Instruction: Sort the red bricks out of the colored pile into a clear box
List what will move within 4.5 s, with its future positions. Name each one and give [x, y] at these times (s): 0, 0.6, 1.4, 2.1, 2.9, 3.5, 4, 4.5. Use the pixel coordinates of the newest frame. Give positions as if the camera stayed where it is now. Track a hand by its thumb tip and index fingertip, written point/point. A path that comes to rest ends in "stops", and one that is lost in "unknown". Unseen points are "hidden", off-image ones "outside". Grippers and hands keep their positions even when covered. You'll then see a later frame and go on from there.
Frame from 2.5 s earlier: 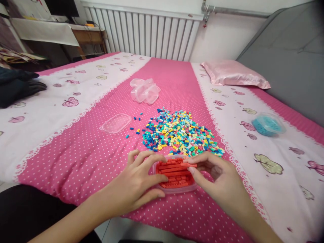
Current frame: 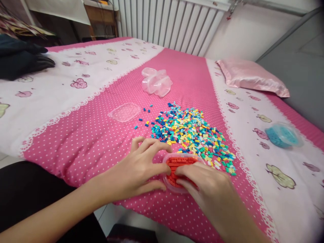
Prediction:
left hand: [170, 186]/[176, 171] [172, 183]/[177, 171] [172, 182]/[175, 174] [168, 183]/[178, 176] [165, 180]/[178, 174] [166, 181]/[171, 150] [161, 180]/[170, 153] [166, 181]/[172, 154]
right hand: [181, 174]/[176, 181] [181, 172]/[178, 183] [183, 173]/[182, 182] [190, 170]/[190, 177] [233, 162]/[233, 167] [227, 154]/[223, 150] [215, 150]/[214, 149] [217, 150]/[214, 149]

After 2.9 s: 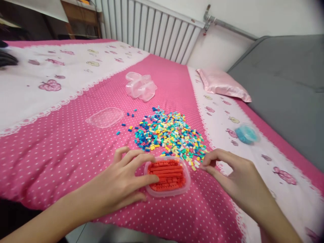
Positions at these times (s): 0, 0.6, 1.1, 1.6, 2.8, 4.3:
left hand: [146, 188]/[158, 180] [146, 189]/[152, 156] [143, 188]/[151, 159] [147, 189]/[153, 160] [154, 206]/[158, 160] [153, 207]/[158, 164]
right hand: [206, 163]/[206, 168] [205, 155]/[201, 152] [195, 152]/[194, 151] [196, 152]/[193, 151] [176, 162]/[171, 169] [177, 163]/[170, 167]

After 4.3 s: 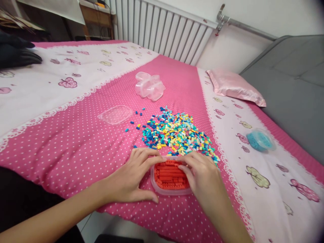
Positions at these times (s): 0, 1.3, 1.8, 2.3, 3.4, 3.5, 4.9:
left hand: [160, 204]/[166, 162] [138, 153]/[148, 139] [147, 129]/[148, 132] unknown
right hand: [185, 163]/[177, 166] [192, 162]/[183, 158] [211, 164]/[200, 160] [215, 158]/[205, 156] [168, 124]/[162, 125] [166, 126]/[164, 126] [171, 122]/[169, 121]

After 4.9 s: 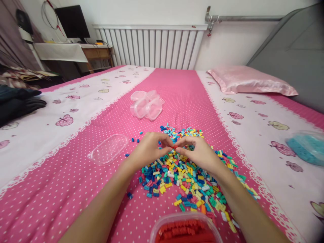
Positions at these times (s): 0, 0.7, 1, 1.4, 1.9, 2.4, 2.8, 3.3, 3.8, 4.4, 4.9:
small red brick: [175, 146] hidden hidden hidden [175, 154] outside outside outside outside outside hidden
left hand: [170, 148]/[175, 149] [156, 149]/[161, 150] [156, 150]/[161, 151] [156, 149]/[162, 150] [160, 147]/[165, 147] [162, 147]/[166, 146] [161, 146]/[166, 146] stops
right hand: [175, 149]/[173, 148] [167, 155]/[164, 156] [166, 154]/[163, 154] [168, 152]/[166, 156] [180, 153]/[175, 156] outside outside outside outside outside outside

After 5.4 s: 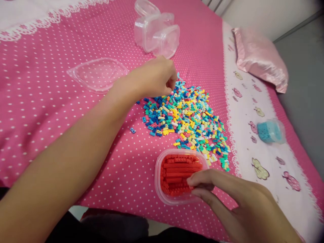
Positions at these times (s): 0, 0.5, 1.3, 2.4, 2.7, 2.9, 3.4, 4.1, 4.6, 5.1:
left hand: [167, 90]/[173, 93] [168, 91]/[175, 93] [167, 91]/[175, 93] [166, 88]/[170, 92] [169, 86]/[171, 90] [167, 88]/[171, 91] [168, 89]/[169, 91] [172, 92]/[170, 95] [182, 101]/[175, 102] [183, 99]/[175, 100]
right hand: [200, 187]/[191, 188] [202, 185]/[191, 192] [198, 175]/[188, 180] [192, 179]/[187, 192] [192, 179]/[186, 189] [198, 175]/[190, 187] [227, 180]/[207, 178] [230, 115]/[223, 111] [221, 108]/[214, 105] [205, 106]/[202, 106]

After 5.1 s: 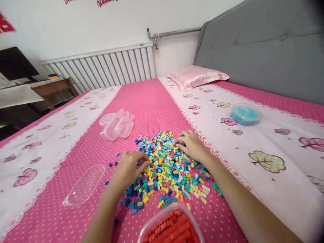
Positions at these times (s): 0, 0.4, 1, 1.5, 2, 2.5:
small red brick: hidden hidden [172, 147] [166, 161] outside outside
left hand: [151, 161]/[148, 164] [151, 161]/[149, 164] [151, 160]/[153, 161] [155, 160]/[157, 159] [152, 157]/[155, 155] [150, 156]/[153, 154]
right hand: [176, 145]/[174, 146] [176, 148]/[173, 147] [173, 145]/[170, 148] [166, 162]/[164, 162] outside outside

